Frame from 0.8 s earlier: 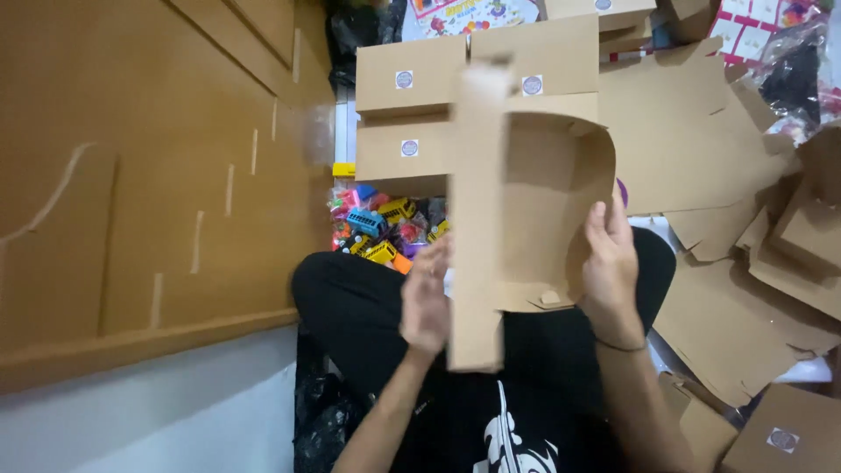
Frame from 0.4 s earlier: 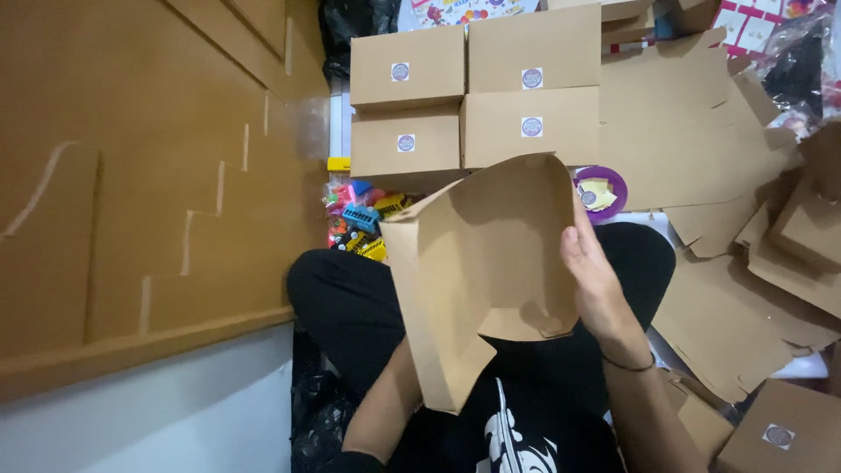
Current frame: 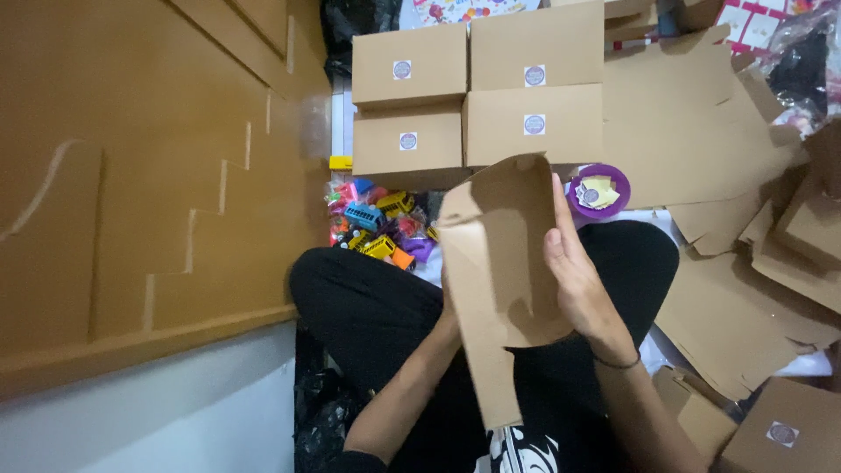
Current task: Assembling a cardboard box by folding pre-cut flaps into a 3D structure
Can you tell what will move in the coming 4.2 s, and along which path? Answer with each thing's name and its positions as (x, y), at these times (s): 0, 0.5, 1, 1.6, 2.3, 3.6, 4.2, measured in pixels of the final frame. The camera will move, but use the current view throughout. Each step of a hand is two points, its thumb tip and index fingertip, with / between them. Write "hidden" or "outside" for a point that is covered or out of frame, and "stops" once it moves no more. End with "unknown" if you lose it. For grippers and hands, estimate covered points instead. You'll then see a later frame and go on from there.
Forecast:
open brown cardboard box: (502, 273) (504, 257) (481, 274) (535, 310) (547, 350) (557, 339) (538, 324)
left hand: (457, 247)/(451, 224) (445, 204)/(469, 187) (389, 221)/(429, 166) (466, 229)/(474, 199) (433, 259)/(493, 235) (446, 244)/(487, 227) (454, 226)/(492, 230)
right hand: (552, 230)/(554, 175) (585, 221)/(557, 170) (568, 233)/(579, 191) (599, 231)/(578, 203) (594, 249)/(569, 230) (584, 245)/(562, 234) (613, 192)/(561, 210)

